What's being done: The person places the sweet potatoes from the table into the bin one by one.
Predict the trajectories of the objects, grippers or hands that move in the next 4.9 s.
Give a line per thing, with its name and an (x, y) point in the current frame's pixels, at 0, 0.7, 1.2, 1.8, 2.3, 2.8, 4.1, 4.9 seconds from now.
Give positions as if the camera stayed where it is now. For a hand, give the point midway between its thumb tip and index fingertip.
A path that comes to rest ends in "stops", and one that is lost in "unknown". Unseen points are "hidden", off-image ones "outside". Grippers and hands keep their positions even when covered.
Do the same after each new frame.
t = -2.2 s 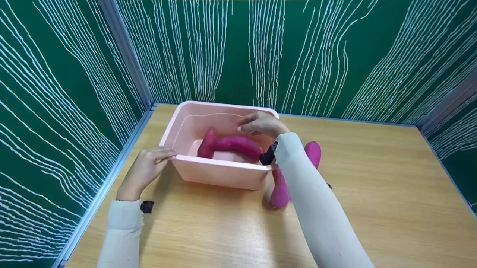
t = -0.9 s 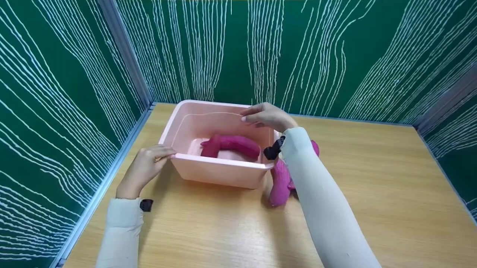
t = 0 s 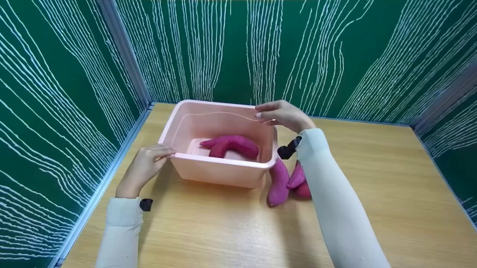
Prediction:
long magenta sweet potato: (298, 173) (298, 173) (298, 173) (298, 173) (298, 173) (298, 173) (298, 173) (305, 164)
right hand: (264, 112) (284, 113) (299, 120) (312, 130) (320, 141) (328, 146) (322, 155) (320, 156)

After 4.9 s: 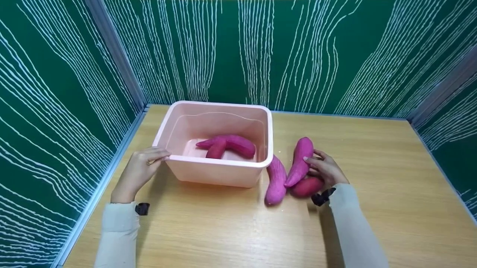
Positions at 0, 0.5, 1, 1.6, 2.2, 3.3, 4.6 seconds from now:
long magenta sweet potato: (300, 162) (300, 162) (300, 162) (302, 159) (304, 157) (303, 152) (301, 144)
right hand: (317, 153) (317, 152) (317, 153) (319, 151) (321, 148) (318, 142) (316, 134)

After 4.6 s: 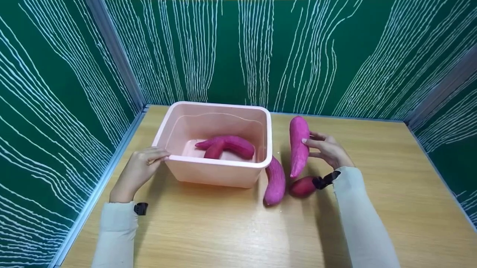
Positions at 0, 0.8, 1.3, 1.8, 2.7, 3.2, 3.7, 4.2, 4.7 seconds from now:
long magenta sweet potato: (300, 145) (294, 133) (286, 128) (276, 124) (258, 122) (249, 121) (243, 122) (240, 124) (239, 124)
right hand: (314, 135) (308, 122) (299, 115) (287, 112) (270, 109) (264, 108) (257, 109) (254, 111) (251, 113)

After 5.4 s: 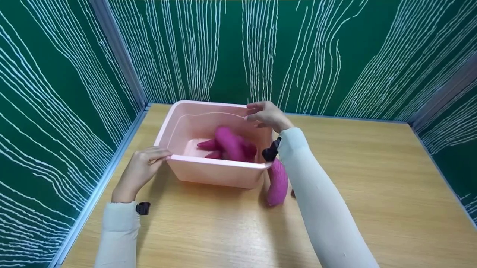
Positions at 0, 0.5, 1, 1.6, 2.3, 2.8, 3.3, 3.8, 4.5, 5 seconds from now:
right hand: (255, 113) (254, 113) (256, 109) (265, 104) (284, 107) (296, 119) (296, 136) (293, 149) (290, 159) (289, 163)

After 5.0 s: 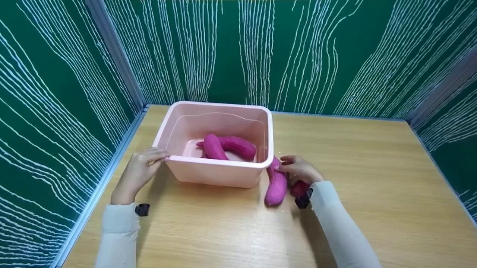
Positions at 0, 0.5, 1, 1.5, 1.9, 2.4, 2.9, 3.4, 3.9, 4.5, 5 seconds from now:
curved purple sweet potato with pointed tip: (277, 179) (277, 179) (277, 179) (278, 175) (279, 172) (281, 166) (284, 161) (285, 156) (287, 151) (289, 146) (291, 140)
right hand: (287, 162) (286, 164) (287, 163) (288, 162) (290, 159) (291, 156) (293, 150) (294, 146) (295, 142) (298, 135) (300, 129)

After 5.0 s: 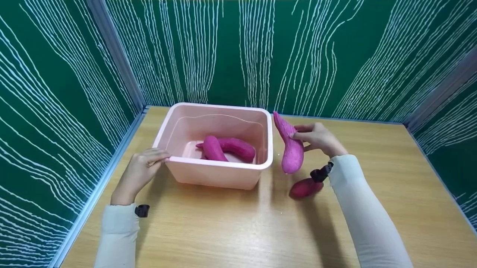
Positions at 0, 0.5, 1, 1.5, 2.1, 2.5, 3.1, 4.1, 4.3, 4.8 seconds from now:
curved purple sweet potato with pointed tip: (291, 142) (292, 137) (292, 132) (290, 129) (288, 121) (282, 118) (270, 114) (250, 118) (247, 120) (242, 127)
right hand: (300, 132) (299, 125) (299, 121) (298, 118) (296, 110) (289, 106) (277, 103) (254, 107) (252, 109) (246, 116)

